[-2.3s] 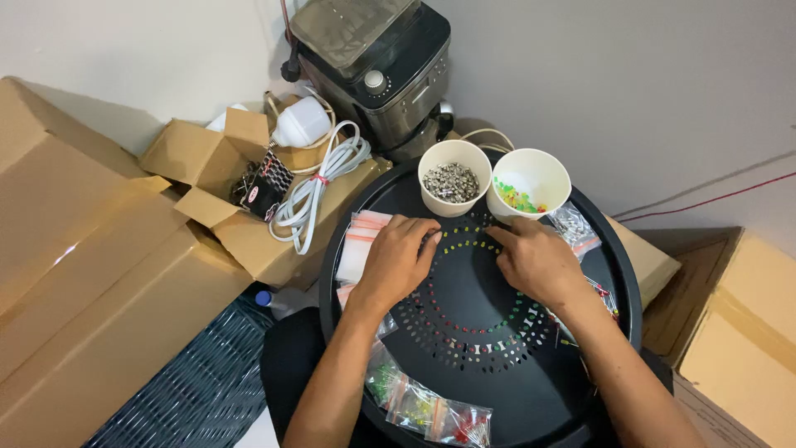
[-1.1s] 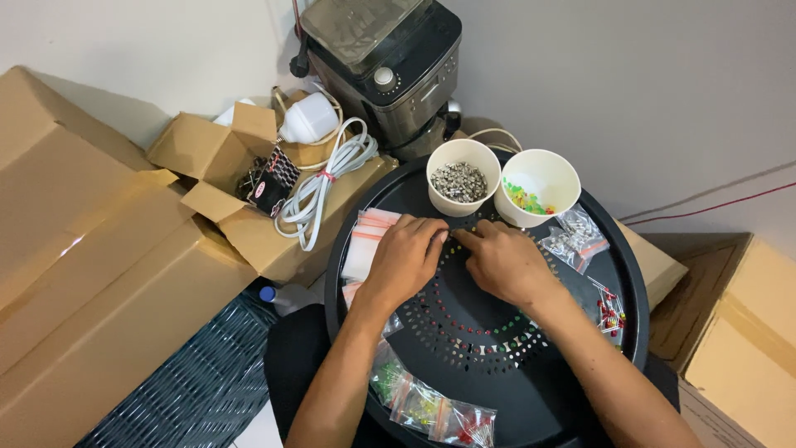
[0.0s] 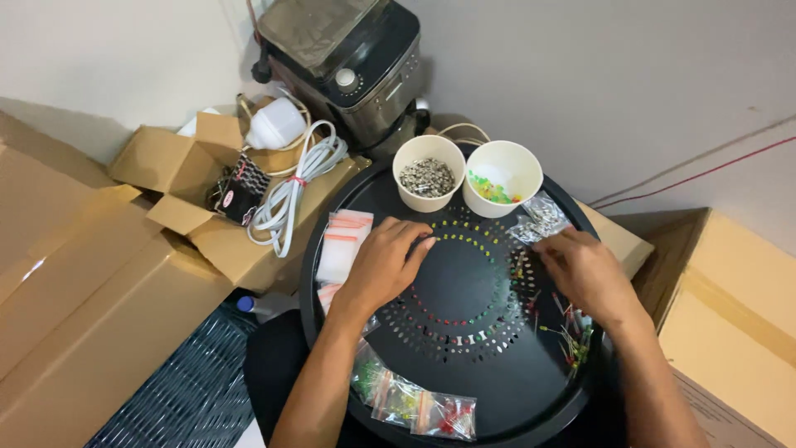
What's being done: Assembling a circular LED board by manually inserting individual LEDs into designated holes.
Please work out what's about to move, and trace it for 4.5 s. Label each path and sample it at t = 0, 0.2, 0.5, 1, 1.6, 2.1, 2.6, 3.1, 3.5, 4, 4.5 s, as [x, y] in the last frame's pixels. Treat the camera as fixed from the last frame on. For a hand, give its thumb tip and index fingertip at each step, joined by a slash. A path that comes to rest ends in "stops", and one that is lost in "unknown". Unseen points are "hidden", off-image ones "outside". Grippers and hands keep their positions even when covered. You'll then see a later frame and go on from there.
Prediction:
left hand: [430, 241]/[432, 232] [432, 242]/[434, 235] [433, 244]/[433, 236] [433, 244]/[434, 235] [435, 248]/[433, 239] [437, 250]/[437, 240] [468, 268]/[467, 258] [457, 261]/[457, 253] stops
right hand: [543, 262]/[538, 252] [551, 283]/[540, 275] [539, 276]/[522, 269] [561, 280]/[545, 279] [564, 327]/[565, 331] [576, 366]/[589, 359] [583, 357]/[588, 350] [599, 343]/[600, 333] [584, 347]/[580, 337] [582, 361]/[579, 360] [596, 373]/[582, 379]

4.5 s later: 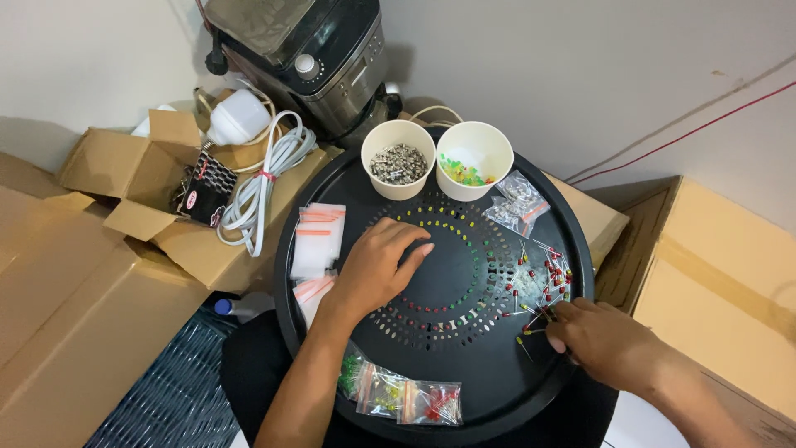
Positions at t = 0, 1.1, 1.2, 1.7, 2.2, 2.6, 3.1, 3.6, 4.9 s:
left hand: [428, 248]/[427, 239] [424, 242]/[427, 233] [424, 243]/[425, 233] [423, 242]/[426, 232] [370, 219]/[388, 207] [370, 221]/[377, 209] [378, 224]/[380, 213] [399, 238]/[405, 228] [385, 225]/[393, 220]
right hand: [577, 347]/[564, 354] [493, 231]/[491, 231] [494, 229]/[491, 232] [489, 230]/[484, 230] [509, 276]/[509, 271] [510, 321]/[513, 309] [525, 299]/[521, 293] [507, 281]/[505, 272] [509, 290]/[511, 288]

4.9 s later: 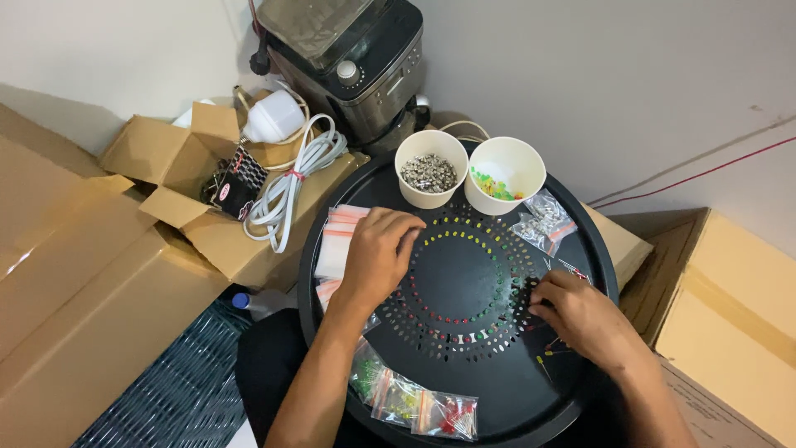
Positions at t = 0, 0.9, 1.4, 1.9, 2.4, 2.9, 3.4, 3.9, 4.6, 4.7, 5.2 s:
left hand: [415, 231]/[424, 227] [425, 237]/[428, 203] [422, 234]/[434, 205] [447, 241]/[454, 232] [435, 242]/[437, 227] [441, 250]/[446, 232] [439, 253]/[445, 233] [435, 255]/[438, 234] [452, 271]/[458, 248] [467, 286]/[476, 259] [482, 306]/[486, 298]
right hand: [531, 308]/[533, 306] [527, 204]/[523, 200] [529, 206]/[527, 191] [566, 237]/[563, 225] [549, 263]/[548, 255] [536, 234]/[542, 218] [553, 295]/[571, 300] [572, 297]/[581, 302] [562, 278]/[564, 276] [540, 292]/[534, 287] [485, 307]/[497, 299]

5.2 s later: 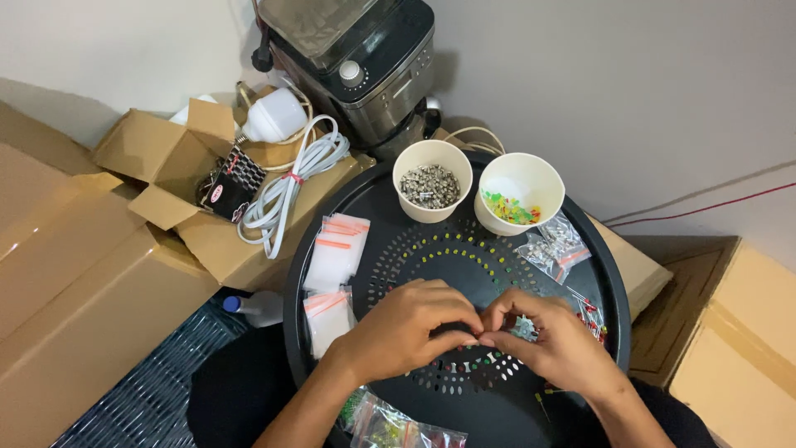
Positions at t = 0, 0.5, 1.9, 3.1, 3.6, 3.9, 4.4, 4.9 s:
red LED: [479, 340] [403, 293] [391, 285] stops
left hand: [475, 342]/[480, 333] [398, 293]/[400, 288] [372, 287]/[383, 294] [372, 285]/[385, 287] [369, 286]/[379, 289] [366, 286]/[379, 290] [374, 289]/[379, 291] [364, 286]/[379, 290]
right hand: [481, 339]/[494, 332] [486, 321]/[488, 319] [484, 313]/[486, 312] [485, 312]/[486, 309] [484, 314]/[485, 308] [486, 313]/[485, 307] [548, 284]/[548, 271] [554, 287]/[552, 274]

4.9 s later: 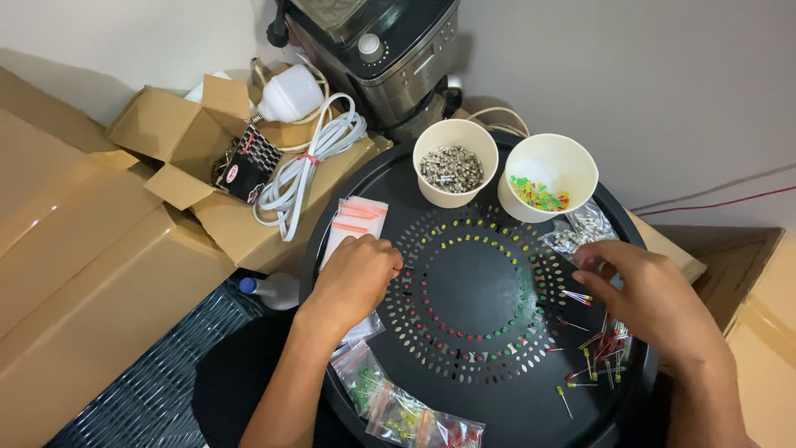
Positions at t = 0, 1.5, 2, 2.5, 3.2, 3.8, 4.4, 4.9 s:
red LED: hidden [526, 304] [474, 325] [467, 313] [401, 278] stops
left hand: [380, 270]/[395, 275] [450, 287]/[446, 281] [466, 328]/[463, 327] [463, 313]/[458, 312] [402, 284]/[404, 279] [391, 283]/[397, 287] [396, 281]/[412, 283] [393, 280]/[403, 288]
right hand: [580, 276]/[578, 263] [543, 318]/[543, 310] [490, 323]/[490, 325] [473, 326]/[474, 309] [518, 295]/[519, 288] [520, 293]/[524, 288] stops

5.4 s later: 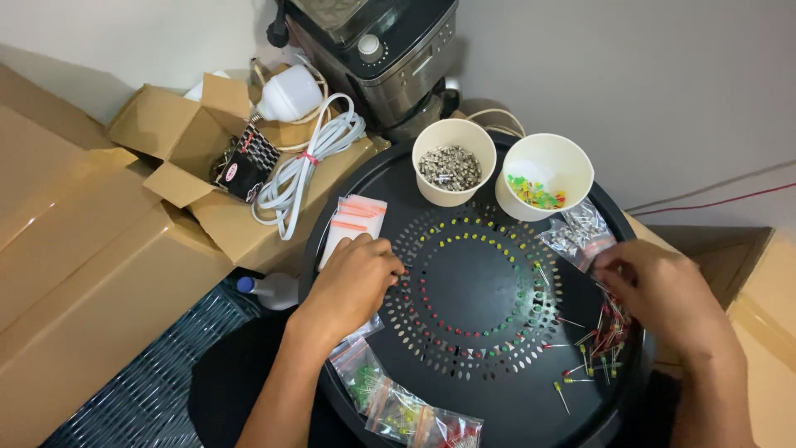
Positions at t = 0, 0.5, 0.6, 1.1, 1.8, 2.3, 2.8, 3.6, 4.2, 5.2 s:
red LED: hidden hidden hidden [477, 319] [397, 296] [398, 297] hidden hidden hidden hidden
red LED: hidden hidden hidden hidden hidden hidden hidden [472, 333] [402, 310] [409, 313]
left hand: [392, 277]/[402, 276] [407, 272]/[419, 271] [414, 273]/[420, 270] [467, 318]/[473, 306] [394, 295]/[390, 300] [386, 295]/[383, 307] [385, 292]/[378, 309] [471, 341]/[477, 326] [387, 307]/[393, 315] [388, 308]/[390, 321]
right hand: [603, 276]/[600, 272] [575, 325]/[578, 334] [578, 323]/[579, 333] [492, 327]/[486, 320] [503, 311]/[505, 306] [509, 311]/[512, 304] [568, 347]/[564, 342] [481, 339]/[479, 340] [528, 298]/[527, 291] [557, 295]/[556, 287]

